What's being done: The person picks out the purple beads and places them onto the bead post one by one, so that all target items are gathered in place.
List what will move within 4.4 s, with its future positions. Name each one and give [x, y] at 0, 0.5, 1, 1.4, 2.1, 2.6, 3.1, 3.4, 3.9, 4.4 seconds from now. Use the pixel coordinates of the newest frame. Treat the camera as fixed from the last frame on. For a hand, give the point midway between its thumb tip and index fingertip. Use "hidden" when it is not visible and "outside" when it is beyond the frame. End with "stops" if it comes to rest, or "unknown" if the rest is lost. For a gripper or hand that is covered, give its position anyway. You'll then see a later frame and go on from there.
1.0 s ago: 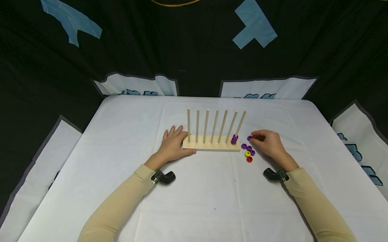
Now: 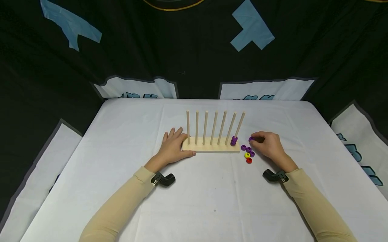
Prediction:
purple bead: [251, 138] [252, 137] [252, 136] [251, 134] [253, 129] [255, 122] [253, 112] [249, 110] [245, 110] [244, 112]
right hand: [246, 139] [246, 138] [246, 136] [245, 134] [247, 129] [249, 122] [247, 112] [243, 110] [238, 110] [238, 112]

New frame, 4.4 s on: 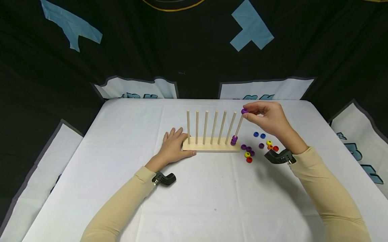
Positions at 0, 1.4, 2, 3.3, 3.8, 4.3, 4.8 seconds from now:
purple bead: [244, 112] [242, 115] [235, 136] stops
right hand: [238, 111] [238, 115] [242, 118] [253, 141] [253, 145] [251, 150] [249, 152]

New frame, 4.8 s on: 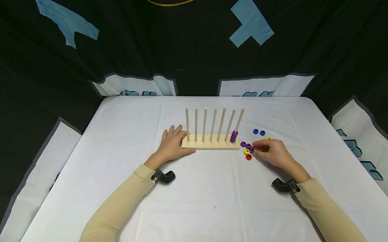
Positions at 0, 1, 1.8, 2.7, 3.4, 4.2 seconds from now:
purple bead: [252, 150] [252, 149] [253, 146] [255, 144] [256, 127] [249, 105]
right hand: [249, 149] [247, 149] [247, 148] [248, 145] [249, 128] [242, 107]

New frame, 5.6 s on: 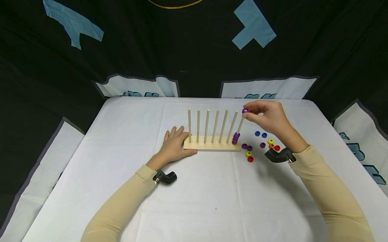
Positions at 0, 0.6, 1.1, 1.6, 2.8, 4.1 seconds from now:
purple bead: [245, 111] [238, 132] stops
right hand: [238, 111] [239, 111] [240, 113] [245, 127] [245, 145] [244, 146]

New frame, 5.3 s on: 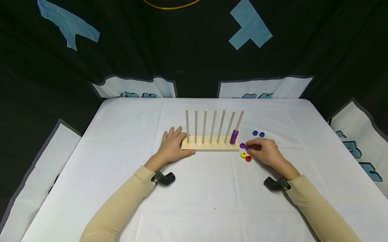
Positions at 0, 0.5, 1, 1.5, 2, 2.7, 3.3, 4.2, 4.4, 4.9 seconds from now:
purple bead: [247, 147] [247, 147] [250, 142] [252, 131] [254, 113] [246, 108] [243, 109] [236, 129] stops
right hand: [242, 147] [242, 147] [244, 143] [246, 132] [246, 115] [240, 108] [238, 110] [242, 112] [245, 115] [245, 128]

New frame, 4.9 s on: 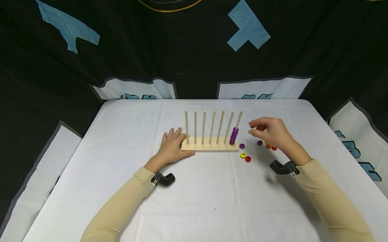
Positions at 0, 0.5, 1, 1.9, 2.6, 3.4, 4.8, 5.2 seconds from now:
right hand: [245, 128] [243, 136] [242, 138] [241, 140] [239, 143] [237, 146] stops

